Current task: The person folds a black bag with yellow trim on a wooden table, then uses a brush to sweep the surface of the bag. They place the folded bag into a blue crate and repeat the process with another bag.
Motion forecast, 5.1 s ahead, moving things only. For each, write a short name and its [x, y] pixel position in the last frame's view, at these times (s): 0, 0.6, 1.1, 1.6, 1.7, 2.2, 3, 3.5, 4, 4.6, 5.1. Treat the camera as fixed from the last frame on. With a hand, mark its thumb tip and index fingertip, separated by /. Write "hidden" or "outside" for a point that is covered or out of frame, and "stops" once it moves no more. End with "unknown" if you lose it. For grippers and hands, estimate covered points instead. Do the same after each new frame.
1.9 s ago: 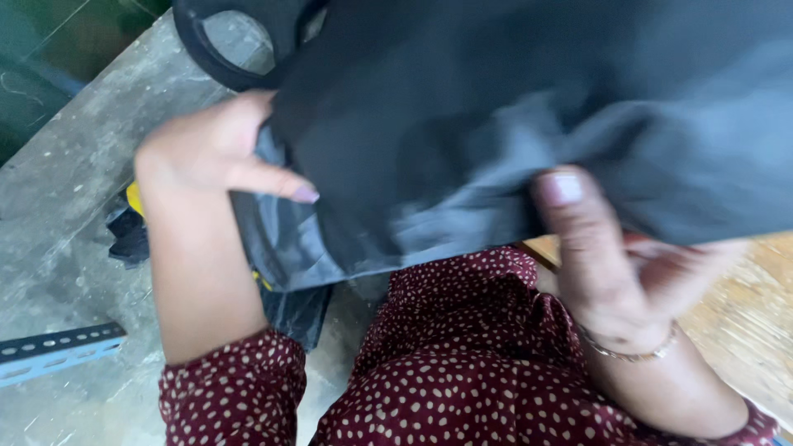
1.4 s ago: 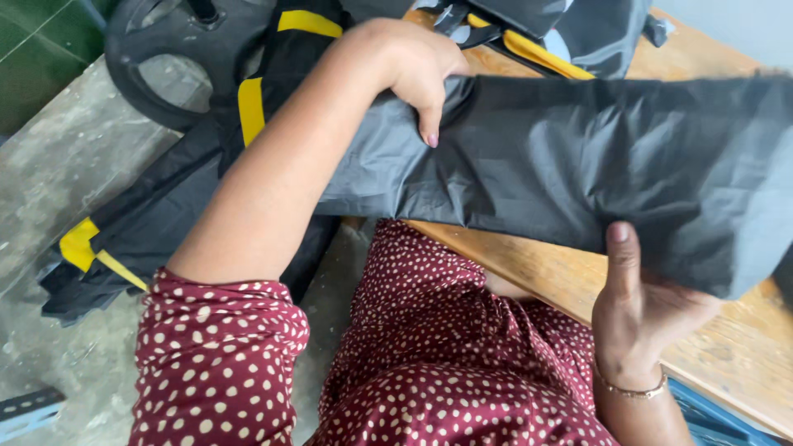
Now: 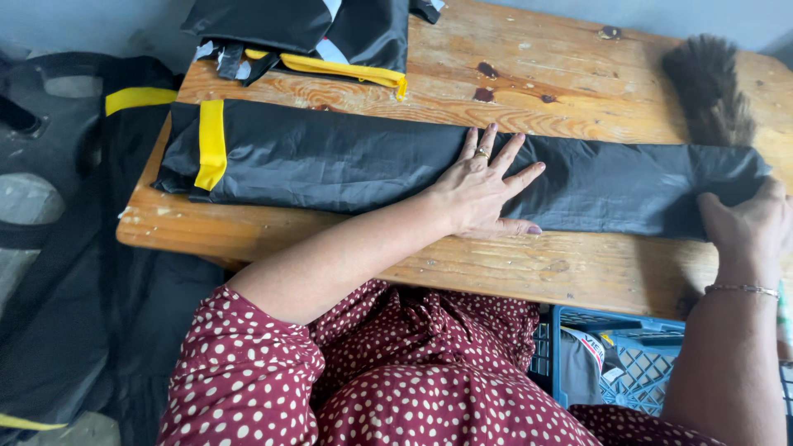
black bag with yellow trim: [458, 171] [461, 170] [494, 177] [481, 177] [480, 180] [477, 170] [488, 129] [496, 127] [492, 131] [477, 128] [484, 148]
feather duster with green floral handle: [729, 134] [633, 120] [623, 104] [613, 88] [508, 161] [527, 168] [554, 62] [484, 139] [509, 124] [604, 103] [507, 155]
left hand: [538, 239]/[546, 172] [532, 245]/[550, 175] [537, 242]/[551, 186] [545, 244]/[557, 176] [548, 236]/[551, 187] [514, 209]/[512, 219] [507, 200]/[491, 155] [511, 205]/[495, 167] [506, 205]/[486, 155] [408, 158]/[384, 124] [404, 120]/[398, 70]
right hand: [707, 205]/[759, 188] [648, 170]/[685, 150] unknown

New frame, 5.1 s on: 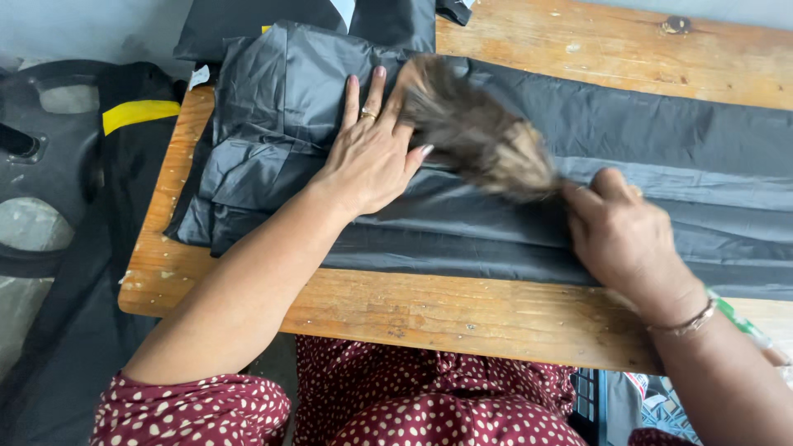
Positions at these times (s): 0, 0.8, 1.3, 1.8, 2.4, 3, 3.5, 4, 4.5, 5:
black bag with yellow trim: [520, 186] [531, 175] [525, 178] [522, 178] [512, 160] [522, 175] [532, 183] [526, 205] [513, 206] [514, 198]
feather duster with green floral handle: [545, 186] [649, 156] [584, 154] [582, 161] [530, 227] [625, 161] [545, 171] [548, 214] [539, 209] [663, 204]
left hand: [426, 153]/[419, 95] [432, 160]/[426, 108] [439, 148]/[401, 72] [445, 164]/[407, 81] [382, 94]/[395, 56] [442, 166]/[425, 113] [501, 149]/[505, 85] [494, 184]/[479, 118] [494, 171]/[476, 116] [494, 155]/[471, 94]
right hand: [577, 215]/[569, 194] [659, 199]/[653, 191] [599, 196]/[592, 181] [605, 198]/[588, 166] [563, 247]/[540, 218] [643, 188]/[645, 164] [559, 214]/[563, 184] [575, 263]/[557, 209] [560, 257]/[549, 203] [657, 248]/[663, 203]

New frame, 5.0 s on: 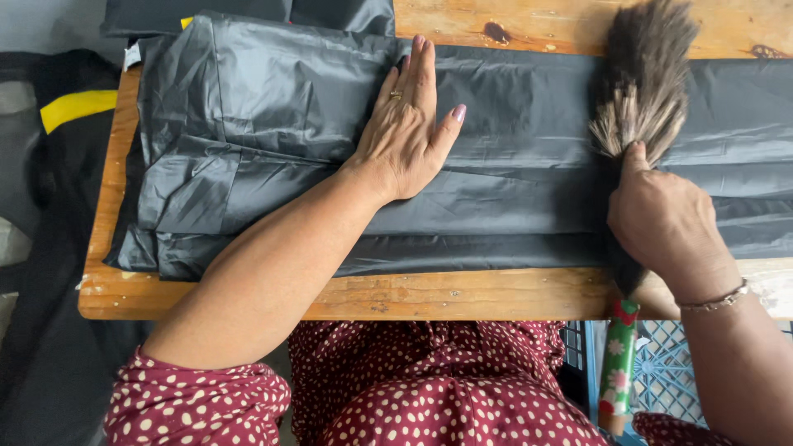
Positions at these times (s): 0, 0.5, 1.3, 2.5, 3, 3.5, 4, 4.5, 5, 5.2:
black bag with yellow trim: [483, 161] [489, 166] [484, 163] [473, 170] [492, 165] [491, 163] [480, 184] [437, 194] stops
feather duster with green floral handle: [634, 155] [546, 158] [528, 175] [523, 169] [451, 197] [595, 160] [566, 180] [533, 189] [631, 185] [515, 199]
left hand: [459, 116]/[430, 52] [462, 114]/[427, 46] [462, 114]/[418, 41] [442, 105]/[397, 30] [436, 101]/[399, 20] [470, 148]/[442, 90] [469, 186]/[437, 124] [390, 162]/[384, 99] [483, 178]/[460, 110] [473, 177]/[456, 110]
right hand: [630, 200]/[634, 154] [554, 205]/[554, 158] [546, 219]/[539, 178] [551, 209]/[532, 163] [485, 237]/[459, 192] [590, 204]/[601, 162] [570, 229]/[574, 176] [538, 237]/[538, 186] [627, 230]/[633, 190] [549, 242]/[535, 191]

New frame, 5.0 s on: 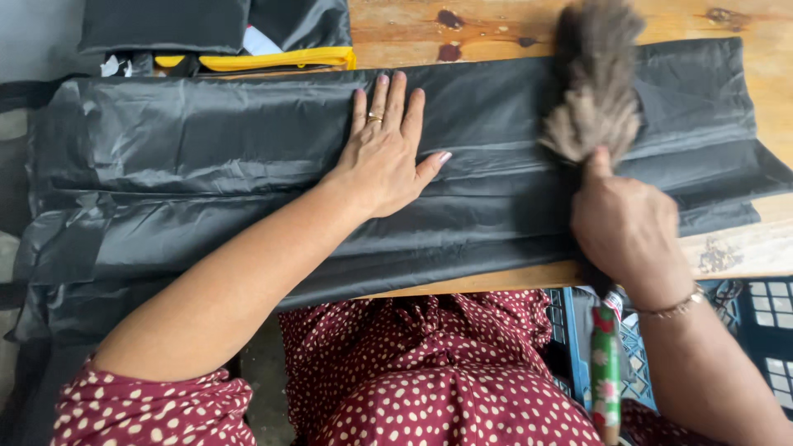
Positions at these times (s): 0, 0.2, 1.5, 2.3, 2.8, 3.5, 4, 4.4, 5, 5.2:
black bag with yellow trim: [415, 180] [410, 181] [348, 184] [343, 183] [353, 183] [362, 180] [447, 159] [547, 149] [540, 152] [535, 152]
feather duster with green floral handle: [592, 155] [481, 178] [608, 165] [615, 154] [448, 170] [489, 154] [522, 134] [545, 139] [431, 162] [577, 134]
left hand: [447, 161]/[420, 97] [439, 161]/[417, 97] [425, 145]/[404, 86] [420, 127]/[388, 69] [399, 107]/[360, 52] [401, 168]/[377, 122] [489, 127]/[462, 82] [423, 137]/[406, 90] [383, 132]/[345, 78] [391, 140]/[358, 109]
right hand: [592, 199]/[596, 160] [517, 217]/[499, 169] [601, 214]/[607, 162] [603, 201]/[609, 153] [468, 200]/[455, 152] [508, 201]/[489, 149] [536, 187]/[532, 123] [551, 188]/[554, 135] [453, 187]/[446, 169] [576, 177]/[575, 143]

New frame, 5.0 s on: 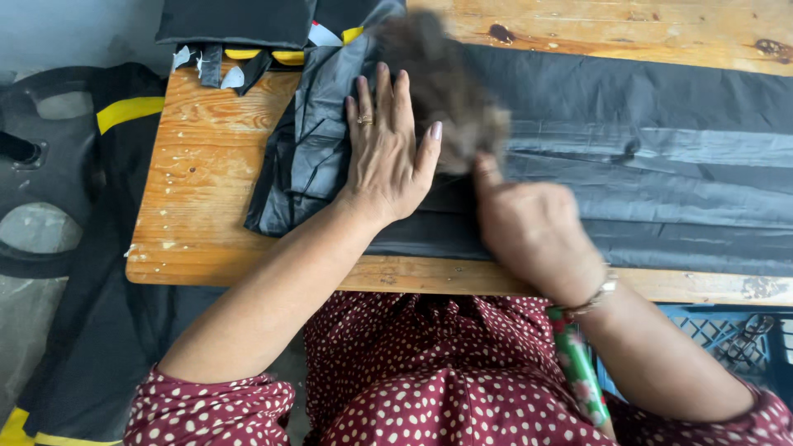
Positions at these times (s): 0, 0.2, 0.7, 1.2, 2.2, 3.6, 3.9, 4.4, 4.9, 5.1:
feather duster with green floral handle: [477, 164] [620, 149] [564, 141] [492, 164] [499, 163] [575, 159] [578, 157] [644, 157] [525, 166] [653, 160]
left hand: [435, 132]/[400, 78] [438, 141]/[407, 110] [412, 115]/[379, 113] [432, 133]/[428, 92] [445, 127]/[416, 79] [453, 138]/[428, 88] [449, 137]/[428, 88] [443, 141]/[426, 89] [494, 162]/[466, 105] [497, 162]/[466, 107]
right hand: [497, 189]/[491, 172] [616, 191]/[617, 158] [572, 188]/[573, 140] [511, 211]/[500, 168] [523, 197]/[511, 159] [582, 187]/[579, 178] [577, 188]/[571, 182] [639, 185]/[637, 190] [538, 207]/[536, 164] [649, 197]/[650, 199]

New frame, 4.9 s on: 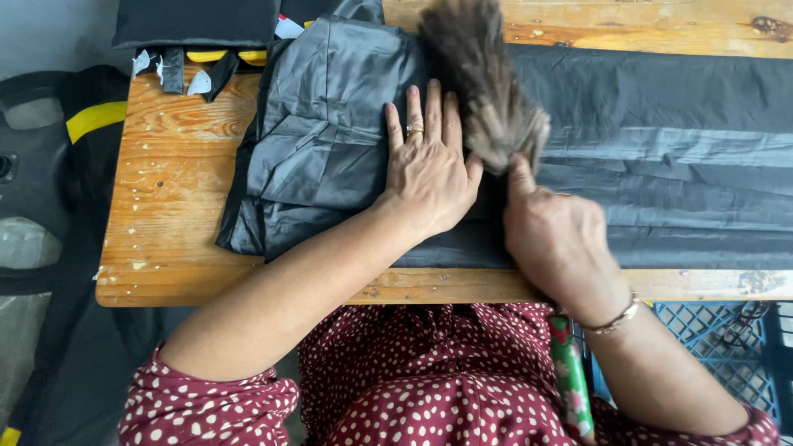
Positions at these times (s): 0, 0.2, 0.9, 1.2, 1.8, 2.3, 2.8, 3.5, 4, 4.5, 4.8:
black bag with yellow trim: [589, 159] [581, 159] [577, 160] [574, 159] [583, 160] [590, 164] [582, 165] [565, 163] stops
feather duster with green floral handle: [514, 164] [649, 151] [566, 152] [613, 155] [678, 159] [478, 171] [497, 181] [530, 98] [483, 118] [507, 81] [532, 70]
left hand: [482, 160]/[450, 101] [485, 160]/[450, 102] [472, 132]/[435, 70] [478, 129]/[444, 78] [479, 128]/[431, 76] [468, 127]/[425, 73] [477, 127]/[441, 84] [484, 175]/[436, 123] [489, 177]/[436, 139] [488, 178]/[429, 118] [487, 177]/[430, 116]
right hand: [529, 205]/[525, 160] [644, 190]/[646, 191] [573, 184]/[569, 180] [599, 191]/[600, 193] [657, 190]/[663, 200] [497, 206]/[486, 168] [506, 229]/[505, 182] [556, 115]/[538, 79] [506, 129]/[484, 110] [521, 114]/[502, 87] [547, 100]/[539, 72]

